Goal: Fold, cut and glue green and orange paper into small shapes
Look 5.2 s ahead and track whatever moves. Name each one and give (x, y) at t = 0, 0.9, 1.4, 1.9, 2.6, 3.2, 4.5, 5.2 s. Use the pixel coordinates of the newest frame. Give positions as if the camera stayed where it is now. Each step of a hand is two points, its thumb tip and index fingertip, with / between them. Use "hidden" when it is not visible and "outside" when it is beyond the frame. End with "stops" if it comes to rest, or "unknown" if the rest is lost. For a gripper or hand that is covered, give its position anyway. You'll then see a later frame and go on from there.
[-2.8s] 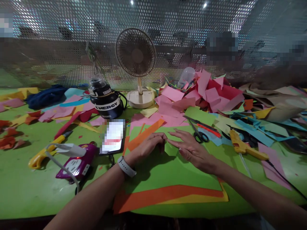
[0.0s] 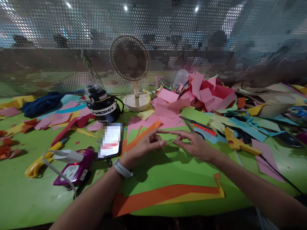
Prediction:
folded green paper piece: (169, 144) (176, 140) (177, 140) (176, 137) (168, 135) (168, 135) (166, 132) (166, 131)
yellow hot glue gun: (238, 143) (234, 139) (235, 139) (233, 125) (210, 128) (187, 132) (185, 140) (186, 141)
left hand: (167, 142)/(166, 137) (169, 141)/(167, 142) (171, 141)/(167, 142) (168, 139)/(167, 140) (165, 135)/(165, 136) stops
right hand: (173, 142)/(167, 133) (233, 141)/(222, 130) (243, 147)/(235, 133) (222, 133)/(219, 133) unknown

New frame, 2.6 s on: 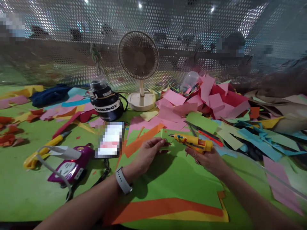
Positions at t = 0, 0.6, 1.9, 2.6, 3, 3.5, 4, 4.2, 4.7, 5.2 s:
folded green paper piece: (170, 142) (170, 142) (169, 139) (168, 137) (169, 137) (168, 137) (168, 136) (167, 136) (168, 135) (173, 140)
yellow hot glue gun: (218, 142) (193, 143) (188, 154) (189, 155) (191, 154) (191, 154) (191, 154) (191, 153) (225, 148) (232, 154)

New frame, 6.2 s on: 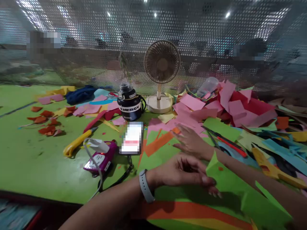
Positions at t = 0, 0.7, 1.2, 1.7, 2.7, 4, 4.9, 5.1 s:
folded green paper piece: (237, 188) (226, 170) (233, 205) (235, 200) (198, 151) (200, 154) stops
left hand: (212, 183)/(211, 179) (207, 168)/(203, 168) (220, 199)/(213, 201) (217, 191)/(208, 192) (197, 151)/(191, 154) (198, 156)/(194, 158) stops
right hand: (174, 145)/(171, 132) (172, 126)/(165, 126) (173, 152)/(169, 140) (177, 142)/(168, 139) (211, 147)/(194, 139) (202, 150)/(196, 139) stops

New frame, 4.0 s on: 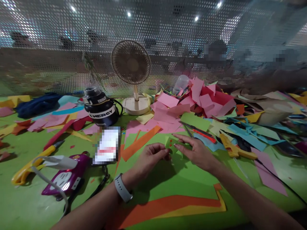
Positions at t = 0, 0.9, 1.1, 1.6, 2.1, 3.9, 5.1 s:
folded green paper piece: (174, 149) (173, 148) (173, 148) (172, 148) (178, 147) (167, 139) (168, 139)
yellow hot glue gun: (234, 148) (234, 148) (234, 148) (234, 148) (234, 148) (192, 148) (190, 149)
left hand: (172, 151)/(169, 154) (172, 150)/(168, 154) (173, 150)/(167, 156) (173, 149)/(164, 159) (173, 152)/(170, 151) (165, 142)/(164, 144) (166, 143)/(166, 145)
right hand: (176, 145)/(171, 134) (174, 146)/(170, 135) (175, 146)/(170, 135) (174, 148)/(169, 136) (181, 142)/(175, 131) (184, 155)/(189, 156) (183, 157)/(193, 159)

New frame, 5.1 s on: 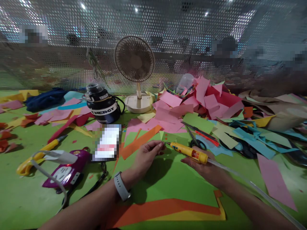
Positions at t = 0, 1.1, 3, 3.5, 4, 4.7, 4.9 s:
folded green paper piece: (168, 141) (168, 139) (181, 144) (173, 142) (171, 143) (171, 144) (173, 145)
yellow hot glue gun: (191, 153) (190, 154) (232, 151) stops

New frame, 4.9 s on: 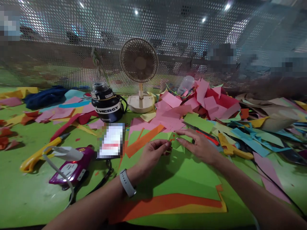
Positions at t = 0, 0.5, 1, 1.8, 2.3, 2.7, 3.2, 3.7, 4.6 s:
left hand: (174, 144)/(173, 146) (174, 143)/(172, 149) (173, 143)/(172, 149) (174, 144)/(173, 150) (173, 143)/(172, 150) (174, 145)/(173, 152) (174, 145)/(173, 152) (174, 146)/(172, 153) (171, 143)/(172, 145)
right hand: (178, 139)/(172, 132) (178, 140)/(173, 137) (178, 139)/(173, 136) (178, 140)/(174, 138) (178, 140)/(173, 138) (177, 141)/(174, 138) (177, 141)/(173, 138) (178, 141)/(173, 138) (177, 143)/(181, 144)

